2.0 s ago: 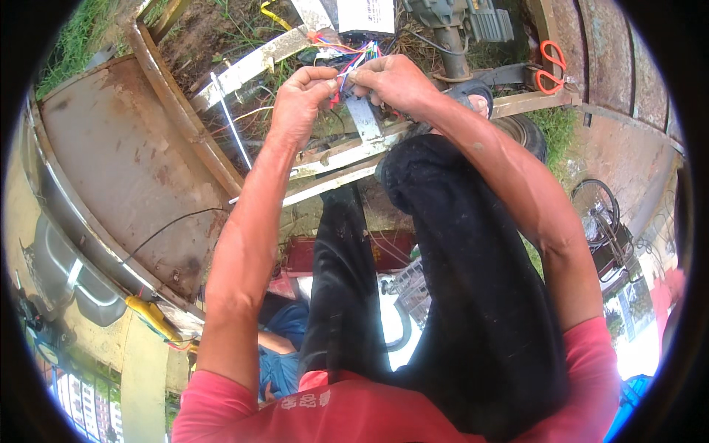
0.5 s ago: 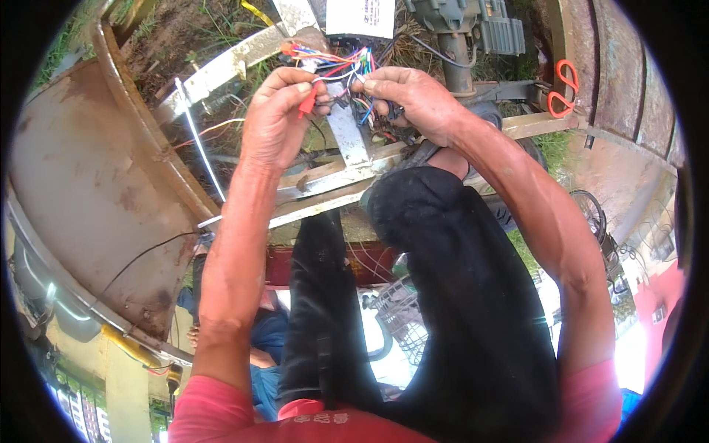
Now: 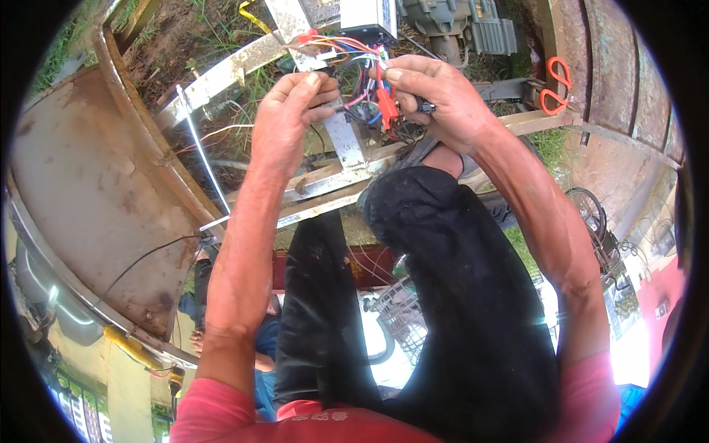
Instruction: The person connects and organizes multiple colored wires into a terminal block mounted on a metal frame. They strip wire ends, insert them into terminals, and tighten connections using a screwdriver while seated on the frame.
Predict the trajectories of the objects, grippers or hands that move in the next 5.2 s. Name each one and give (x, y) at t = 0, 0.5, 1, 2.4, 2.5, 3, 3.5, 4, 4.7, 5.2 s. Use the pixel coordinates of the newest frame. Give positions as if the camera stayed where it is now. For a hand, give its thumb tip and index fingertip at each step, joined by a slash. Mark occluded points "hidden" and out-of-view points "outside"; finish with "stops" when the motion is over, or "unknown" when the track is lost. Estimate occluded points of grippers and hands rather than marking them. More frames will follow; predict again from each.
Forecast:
silver controller box with colored wire harness: (370, 50) (373, 62) (377, 72) (374, 83) (376, 82) (378, 79) (380, 78) stops
left hand: (313, 79)/(322, 76) (355, 53)/(373, 60) (375, 62)/(386, 53) (355, 68)/(382, 60) (353, 67)/(382, 60) (354, 66)/(383, 59) (353, 66)/(385, 59) (355, 65)/(387, 62) (360, 65)/(386, 64) (358, 66)/(388, 67)
right hand: (388, 74)/(372, 76) (389, 103)/(374, 107) (383, 131)/(374, 130) (387, 141)/(389, 139) (390, 141)/(390, 135) (396, 136)/(391, 127) (401, 134)/(395, 126) (397, 134)/(392, 123) (398, 129)/(395, 121) (397, 123)/(391, 116)

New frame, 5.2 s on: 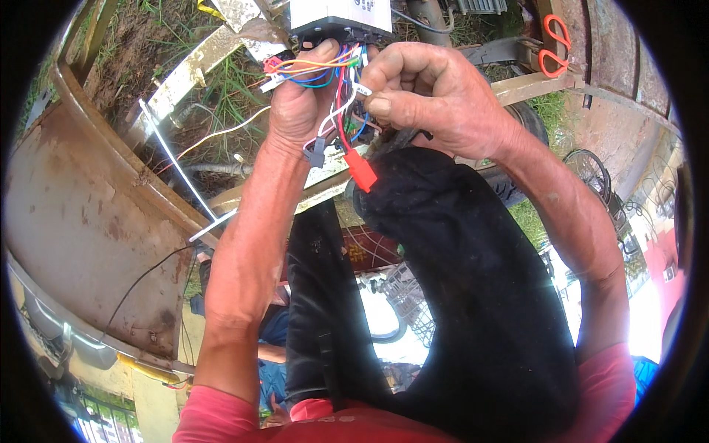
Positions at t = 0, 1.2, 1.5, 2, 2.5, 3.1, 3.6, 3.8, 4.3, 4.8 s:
silver controller box with colored wire harness: (345, 49) (332, 52) (328, 53) (327, 52) (329, 52) (360, 32) (370, 18) (366, 15) (354, 17) (350, 24)
left hand: (317, 44)/(355, 40) (298, 42)/(357, 35) (293, 42)/(358, 34) (295, 40)/(361, 35) (301, 40)/(355, 34) (317, 26)/(351, 20) (341, 24)/(352, 13) (348, 29)/(336, 15) (345, 87)/(340, 69) (330, 93)/(332, 84)
right hand: (371, 106)/(364, 98) (358, 89)/(353, 79) (354, 89)/(347, 81) (357, 80)/(345, 89) (354, 84)/(346, 77) (398, 38)/(383, 37) (422, 32)/(403, 34) (415, 26)/(392, 29) (383, 22)/(369, 35) (391, 30)/(380, 42)

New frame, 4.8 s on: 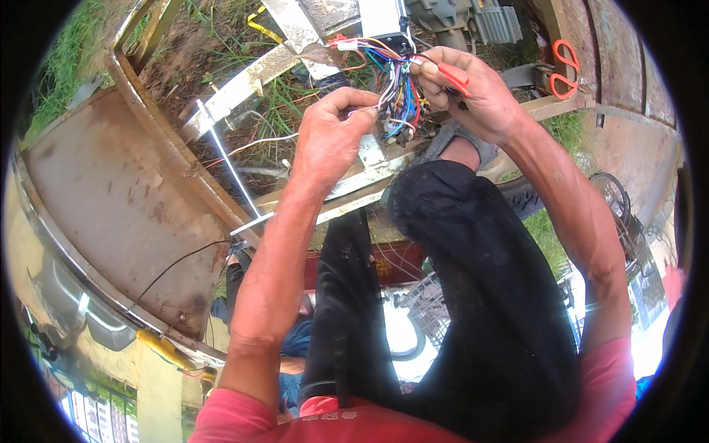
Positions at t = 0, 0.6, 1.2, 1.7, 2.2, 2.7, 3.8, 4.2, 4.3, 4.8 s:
silver controller box with colored wire harness: (392, 55) (390, 55) (393, 53) (367, 67) (356, 66) (364, 64) (373, 66) stops
left hand: (375, 111)/(376, 104) (347, 79)/(353, 76) (374, 74)/(371, 65) (340, 60)/(381, 63) (349, 73)/(371, 64) (351, 67)/(377, 61) (354, 93)/(340, 89) (373, 84)/(366, 89) (374, 83)/(369, 90) (359, 77)/(358, 85)
right hand: (424, 62)/(415, 71) (428, 58)/(415, 66) (419, 51)/(406, 60) (364, 141)/(364, 126) (394, 153)/(388, 122) (401, 115)/(396, 81) (404, 119)/(421, 110) stops

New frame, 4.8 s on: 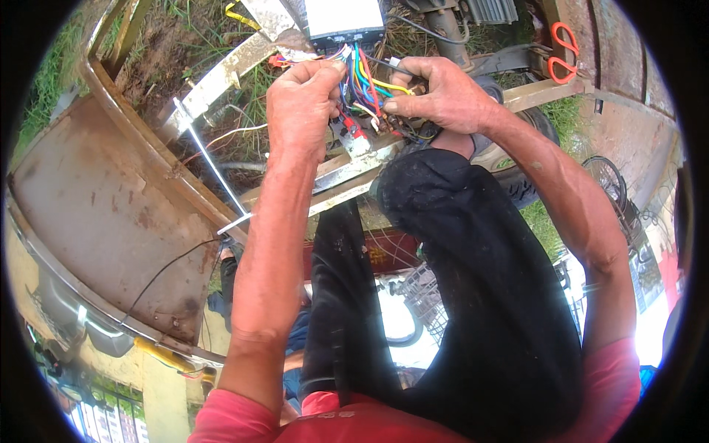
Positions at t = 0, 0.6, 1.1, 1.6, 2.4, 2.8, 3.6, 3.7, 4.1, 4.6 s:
left hand: (340, 62)/(339, 71) (340, 67)/(340, 75) (336, 65)/(336, 75) (336, 65)/(338, 76) (340, 71)/(333, 81) (336, 84)/(330, 85) (325, 71)/(324, 63) (326, 64)/(322, 57) (338, 64)/(328, 63) (330, 55)/(328, 59)
right hand: (390, 109)/(405, 98) (391, 110)/(406, 99) (391, 110)/(402, 99) (393, 110)/(404, 99) (391, 109)/(402, 98) (371, 94)/(393, 77) (358, 95)/(371, 80) (358, 96)/(371, 81) (361, 97)/(371, 84) (362, 97)/(376, 88)

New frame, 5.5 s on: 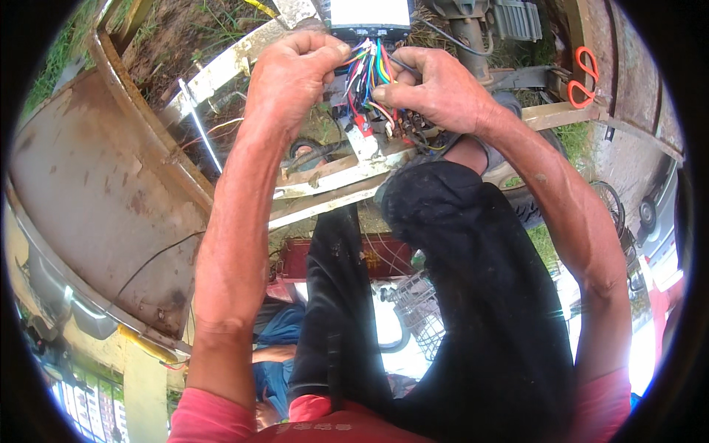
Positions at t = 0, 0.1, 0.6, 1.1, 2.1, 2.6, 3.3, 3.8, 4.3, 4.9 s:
silver controller box with colored wire harness: (371, 45) (371, 46) (375, 52) (377, 49) (384, 45) (383, 45) (389, 45) (389, 46) (375, 47) (377, 48)
left hand: (343, 49)/(341, 53) (335, 51)/(333, 52) (364, 106)/(352, 104) (359, 100)/(352, 89) (367, 83)/(365, 88) (369, 96)/(366, 89) (346, 86)/(345, 81) (364, 111)/(358, 105) (324, 85)/(323, 85) (332, 81)/(338, 85)
right hand: (381, 98)/(392, 87) (380, 97)/(390, 87) (384, 90)/(387, 78) (386, 88)/(388, 79) (391, 85)/(396, 74) (393, 89)/(396, 76) (400, 96)/(404, 83) (396, 100)/(399, 82) (375, 97)/(388, 86) (374, 81)/(389, 81)

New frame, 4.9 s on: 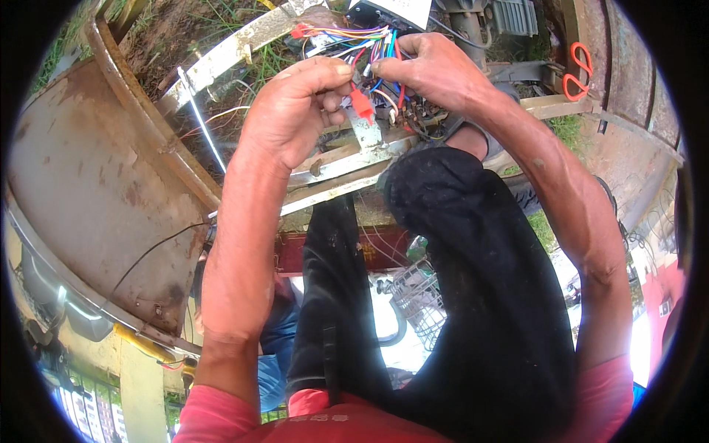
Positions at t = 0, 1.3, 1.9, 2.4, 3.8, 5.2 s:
left hand: (340, 67)/(345, 71) (354, 71)/(359, 79) (362, 70)/(361, 74) (342, 72)/(345, 74) (350, 83)/(347, 80) (337, 77)/(353, 78)
right hand: (379, 69)/(392, 70) (388, 70)/(407, 44) (386, 92)/(386, 80) (386, 107)/(390, 93) (396, 111)/(400, 100) (405, 126)/(411, 115)

